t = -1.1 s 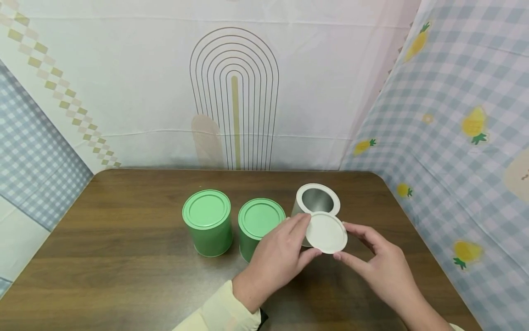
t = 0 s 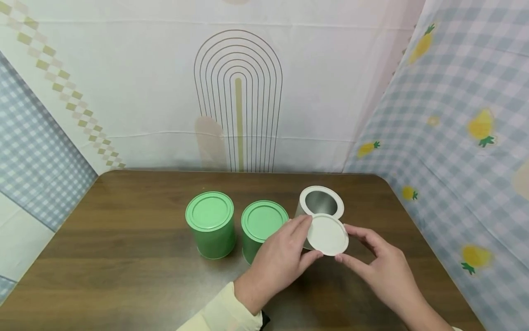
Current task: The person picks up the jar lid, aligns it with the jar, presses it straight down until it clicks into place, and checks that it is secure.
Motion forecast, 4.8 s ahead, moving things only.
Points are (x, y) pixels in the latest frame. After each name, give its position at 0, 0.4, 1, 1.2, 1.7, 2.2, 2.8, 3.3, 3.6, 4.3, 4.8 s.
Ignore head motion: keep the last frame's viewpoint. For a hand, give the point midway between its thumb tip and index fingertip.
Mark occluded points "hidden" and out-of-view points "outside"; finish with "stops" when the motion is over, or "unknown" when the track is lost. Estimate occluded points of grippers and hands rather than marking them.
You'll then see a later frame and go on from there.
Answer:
round white jar lid: (327, 234) (326, 235) (326, 236) (327, 236) (326, 236) (327, 234) (327, 231) (327, 227) (326, 226) stops
right hand: (340, 242) (340, 242) (340, 242) (340, 243) (340, 243) (340, 241) (340, 238) (340, 234) (339, 233) stops

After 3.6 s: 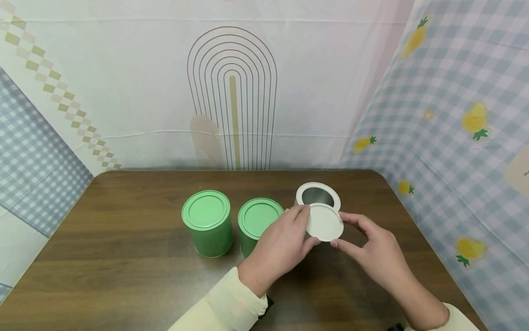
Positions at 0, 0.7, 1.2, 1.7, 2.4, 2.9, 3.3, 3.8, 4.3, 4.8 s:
round white jar lid: (322, 222) (322, 220) (322, 219) (322, 216) (321, 215) (321, 214) (321, 212) (321, 211) stops
left hand: (315, 222) (315, 221) (315, 219) (315, 217) (313, 215) (313, 215) (313, 214) (313, 212) stops
right hand: (336, 228) (335, 226) (335, 225) (336, 223) (334, 221) (335, 219) (334, 218) (335, 217) stops

